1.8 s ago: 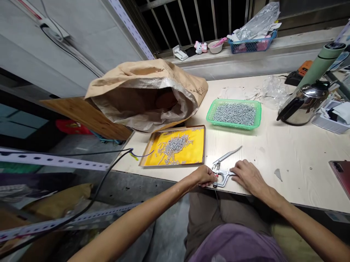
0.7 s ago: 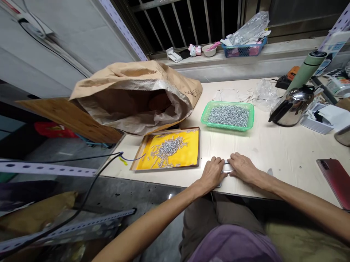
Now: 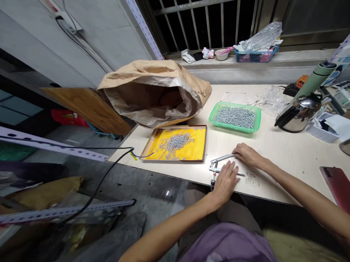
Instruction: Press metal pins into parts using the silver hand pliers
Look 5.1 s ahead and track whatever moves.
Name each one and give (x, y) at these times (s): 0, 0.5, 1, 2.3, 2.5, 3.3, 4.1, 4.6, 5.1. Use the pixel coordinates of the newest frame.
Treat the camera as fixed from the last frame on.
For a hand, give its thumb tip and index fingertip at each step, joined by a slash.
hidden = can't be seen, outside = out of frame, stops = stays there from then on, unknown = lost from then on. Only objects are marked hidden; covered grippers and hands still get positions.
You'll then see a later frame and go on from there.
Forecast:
silver hand pliers: (220, 167) (221, 164) (223, 168) (221, 167) (221, 168) (222, 168) (230, 165) (220, 169) (221, 169)
left hand: (236, 177)/(238, 168) (222, 166)/(223, 160) (197, 141)/(197, 143) (217, 176)/(211, 180) (218, 176)/(211, 180) (214, 173)/(212, 178) (231, 167)/(231, 163) (239, 182)/(243, 176) (187, 144)/(189, 145)
right hand: (231, 157)/(231, 155) (212, 173)/(214, 176) (236, 115)/(235, 112) (234, 172)/(232, 175) (233, 173)/(232, 174) (233, 173)/(232, 162) (232, 168)/(232, 161) (222, 159)/(221, 160) (220, 131)/(218, 128)

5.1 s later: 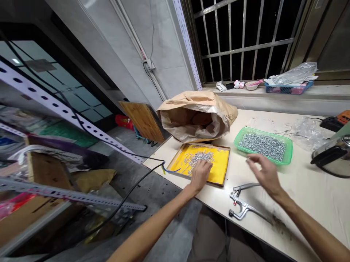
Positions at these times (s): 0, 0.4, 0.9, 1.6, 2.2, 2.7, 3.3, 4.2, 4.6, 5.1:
silver hand pliers: (243, 203) (243, 203) (245, 200) (244, 201) (244, 202) (244, 202) (253, 202) (245, 201) (243, 199) (246, 203)
left hand: (211, 165)/(212, 166) (213, 161)/(213, 164) (225, 202)/(223, 204) (238, 203)/(233, 206) (236, 209)/(230, 212) (239, 210)/(229, 214) (251, 211)/(253, 192) (272, 236)/(270, 215) (271, 243)/(267, 224) (211, 166)/(212, 167)
right hand: (248, 160)/(246, 156) (261, 180)/(255, 175) (257, 212)/(252, 207) (257, 211)/(252, 209) (254, 215)/(250, 202) (254, 213)/(250, 187) (258, 214)/(256, 195) (260, 182)/(260, 183) (229, 205)/(231, 207) (264, 147)/(262, 144)

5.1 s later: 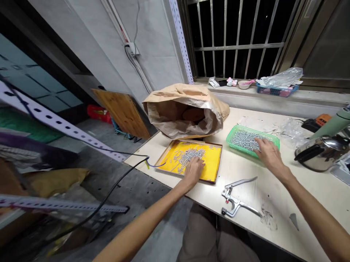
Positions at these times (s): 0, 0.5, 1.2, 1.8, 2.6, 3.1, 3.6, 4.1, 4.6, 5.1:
left hand: (203, 163)/(204, 164) (204, 162)/(205, 165) (226, 202)/(223, 207) (229, 206)/(222, 211) (232, 208)/(222, 210) (241, 208)/(243, 193) (244, 201)/(241, 199) (256, 227)/(256, 210) (245, 222)/(251, 215) (249, 211)/(253, 208)
right hand: (256, 145)/(254, 141) (244, 205)/(241, 204) (248, 207)/(242, 205) (246, 209)/(241, 205) (247, 211)/(243, 184) (248, 207)/(244, 192) (246, 201)/(247, 202) (250, 182)/(248, 183) (222, 199)/(224, 204) (242, 146)/(238, 143)

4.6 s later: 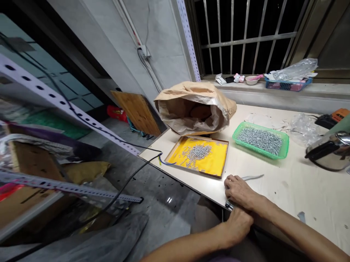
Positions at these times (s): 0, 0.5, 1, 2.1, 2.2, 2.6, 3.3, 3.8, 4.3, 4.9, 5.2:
left hand: (250, 216)/(256, 210) (254, 205)/(258, 203) (210, 151)/(209, 153) (232, 196)/(225, 199) (233, 197)/(225, 200) (232, 196)/(225, 199) (235, 201)/(225, 200) (229, 199)/(226, 201) (230, 202)/(226, 202) (231, 201)/(225, 202) (237, 199)/(236, 192)
right hand: (227, 192)/(229, 197) (247, 141)/(242, 138) (249, 191)/(244, 189) (249, 200)/(245, 198) (249, 200)/(245, 198) (251, 202)/(245, 199) (250, 202)/(244, 197) (249, 201)/(245, 200) (246, 202)/(248, 177) (247, 199)/(250, 187) (249, 201)/(250, 188)

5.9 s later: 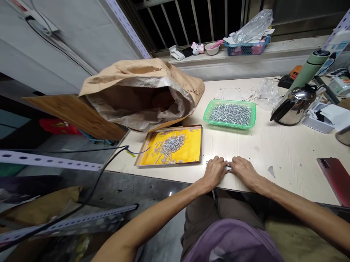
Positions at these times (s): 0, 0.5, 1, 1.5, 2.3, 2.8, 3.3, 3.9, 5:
silver hand pliers: (227, 166) (216, 168) (214, 167) (214, 169) (212, 173) (219, 166) (216, 164) (216, 164) (224, 166)
left hand: (226, 169)/(227, 165) (236, 180)/(238, 172) (233, 184)/(237, 174) (228, 183)/(234, 183) (233, 183)/(239, 180) (237, 179)/(241, 177) (188, 147)/(192, 145) (182, 136)/(184, 139) (217, 175)/(212, 179)
right hand: (231, 168)/(230, 166) (229, 149)/(230, 151) (204, 172)/(207, 174) (206, 175)/(209, 176) (208, 164)/(205, 164) (230, 152)/(228, 152) (204, 162)/(203, 167) (224, 149)/(223, 147) (234, 171)/(231, 173)

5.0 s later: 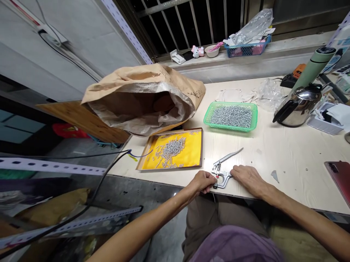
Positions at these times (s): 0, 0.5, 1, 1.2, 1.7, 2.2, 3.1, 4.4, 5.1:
silver hand pliers: (225, 171) (224, 172) (229, 170) (232, 170) (232, 168) (220, 174) (216, 172) (221, 174) (221, 173)
left hand: (218, 180)/(213, 184) (219, 181)/(214, 186) (229, 180)/(229, 168) (231, 177)/(232, 161) (232, 172)/(231, 165) (247, 189)/(246, 175) (238, 190)/(244, 189) (188, 135)/(191, 136) (207, 177)/(209, 179)
right hand: (236, 176)/(233, 178) (236, 178)/(228, 155) (236, 176)/(232, 164) (238, 179)/(232, 162) (238, 169)/(236, 166) (230, 154)/(228, 153) (205, 178)/(202, 184) (238, 180)/(232, 179) (238, 179)/(231, 178)

